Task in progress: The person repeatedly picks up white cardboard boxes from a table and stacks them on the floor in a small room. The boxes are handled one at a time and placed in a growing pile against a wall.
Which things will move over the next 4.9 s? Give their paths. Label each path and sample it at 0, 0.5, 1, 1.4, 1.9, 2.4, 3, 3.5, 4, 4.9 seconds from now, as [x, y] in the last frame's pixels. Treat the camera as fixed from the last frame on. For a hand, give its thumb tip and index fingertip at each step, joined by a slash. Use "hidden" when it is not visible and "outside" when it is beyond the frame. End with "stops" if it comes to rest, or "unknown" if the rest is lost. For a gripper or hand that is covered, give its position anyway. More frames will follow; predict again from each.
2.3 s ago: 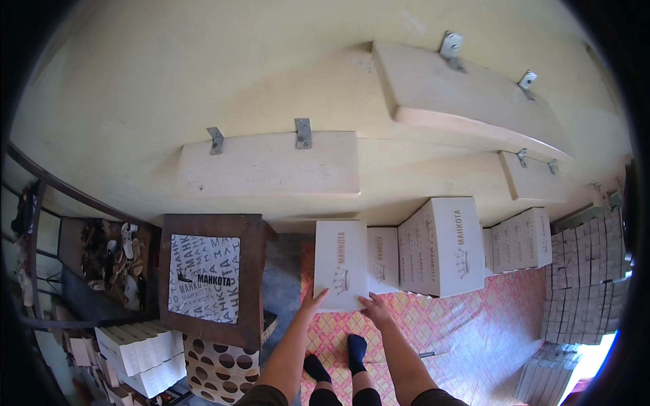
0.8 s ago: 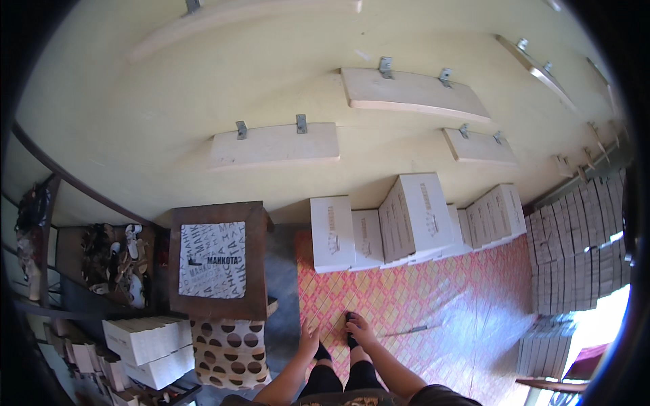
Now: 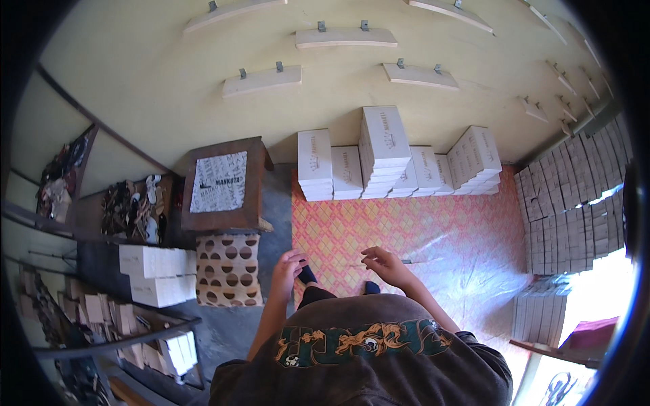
white Mahkota shoe box: hidden hidden [339, 384] [339, 384] [339, 384] [339, 384] [340, 383] [329, 394] outside outside
left hand: [295, 262]/[298, 251] [329, 334]/[327, 322] outside/[354, 405] outside [375, 400]/[371, 395] [379, 368]/[383, 366] [365, 373]/[367, 370] [357, 394]/[352, 391] outside outside
right hand: [367, 263]/[364, 255] [398, 308]/[390, 303] [383, 375]/[374, 372] [375, 402]/[368, 400] [337, 387]/[333, 384] [329, 366]/[322, 361] [325, 372]/[319, 366] [318, 367]/[316, 357] [303, 398]/[305, 393] outside/[317, 387]

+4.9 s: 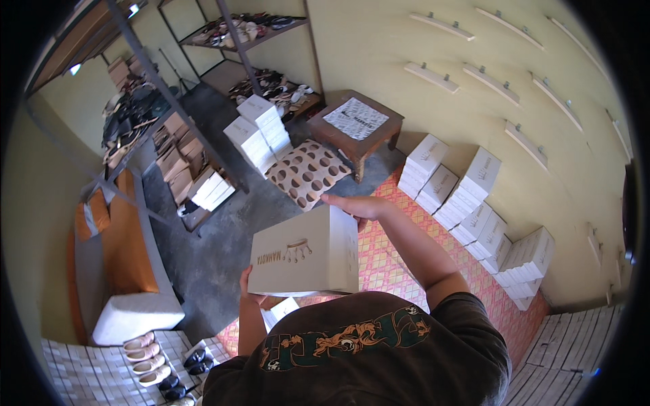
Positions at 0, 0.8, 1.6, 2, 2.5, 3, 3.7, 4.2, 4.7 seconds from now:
white Mahkota shoe box: [303, 254] [401, 188] [438, 187] [436, 187] [436, 187] [443, 178] stops
left hand: [247, 266]/[264, 260] [368, 195]/[374, 207] [408, 204]/[404, 210] [410, 205]/[407, 206] [411, 203]/[408, 204] [426, 196]/[426, 199] [423, 195]/[421, 196] [429, 192]/[430, 196] [357, 200]/[355, 201]
right hand: [324, 197]/[325, 219] [423, 211]/[417, 217] [438, 216]/[436, 223] [433, 218]/[431, 221] [431, 214]/[431, 215] [431, 209]/[432, 208] [437, 203]/[436, 203] [455, 176]/[448, 176] [381, 174]/[374, 177]

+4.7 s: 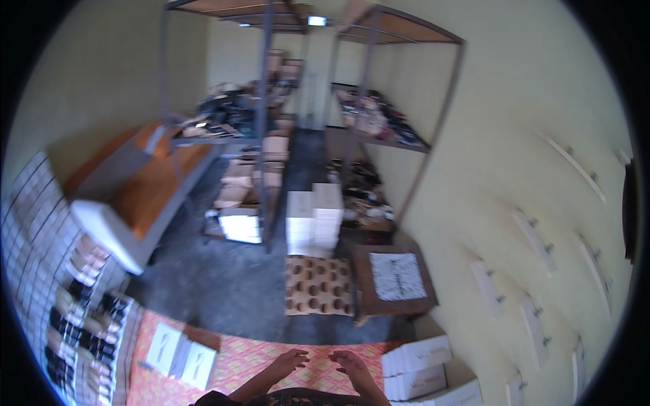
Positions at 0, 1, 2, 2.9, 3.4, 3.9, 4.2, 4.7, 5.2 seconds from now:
white Mahkota shoe box: [198, 365] [198, 365] [200, 368] [188, 358] [156, 329] [151, 303] [168, 272] [186, 254] [209, 251]
left hand: [304, 358]/[307, 355] [152, 363]/[156, 359] [216, 392]/[214, 401] [203, 384]/[200, 388] [157, 362]/[159, 361] [124, 325]/[135, 324] [139, 288]/[151, 289] [156, 249]/[169, 256] [195, 250]/[216, 266]
right hand: [340, 360]/[334, 355] [177, 321]/[176, 321] [212, 351]/[214, 344] [210, 344]/[215, 341] [196, 305]/[199, 309] [186, 269]/[189, 272] [206, 241]/[210, 253] [219, 239]/[231, 251] [240, 274]/[257, 284]

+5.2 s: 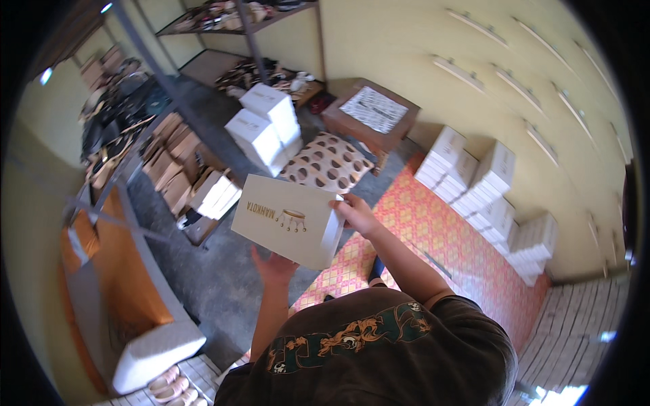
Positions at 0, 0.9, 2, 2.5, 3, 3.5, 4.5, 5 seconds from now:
white Mahkota shoe box: [288, 220] [453, 241] [508, 233] [521, 241] [517, 254] [504, 269] [503, 259] [502, 259]
left hand: [253, 248]/[281, 235] [438, 270]/[423, 251] [495, 234]/[487, 227] [506, 243]/[496, 239] [500, 257]/[493, 255] [490, 266]/[482, 268] [489, 261]/[483, 261] [485, 262]/[480, 262]
right hand: [334, 203]/[339, 200] [475, 269]/[467, 268] [510, 260]/[498, 265] [524, 263]/[513, 269] [515, 276]/[507, 279] [497, 286]/[494, 289] [498, 281]/[495, 280] [499, 280]/[498, 280]

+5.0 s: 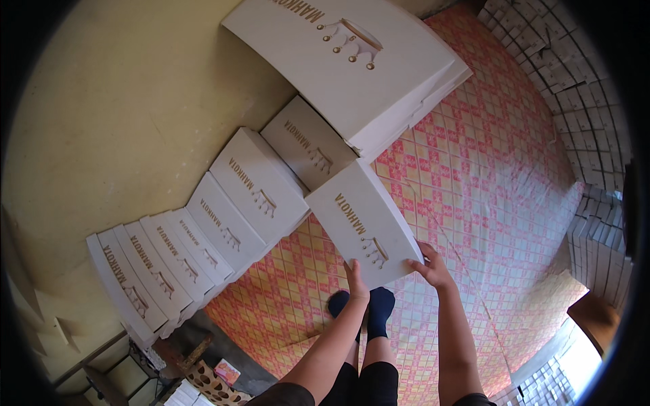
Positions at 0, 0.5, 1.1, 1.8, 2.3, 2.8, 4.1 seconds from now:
white Mahkota shoe box: [364, 225] [363, 212] [332, 169] [306, 142] [306, 142] [306, 142] hidden
left hand: [354, 261]/[353, 251] [353, 248]/[351, 241] [346, 219]/[354, 212] [321, 206]/[321, 197] [315, 349]/[314, 324] outside outside
right hand: [410, 264]/[411, 244] [408, 236]/[413, 223] [378, 195]/[388, 192] [353, 201]/[358, 188] [367, 353]/[372, 315] outside outside

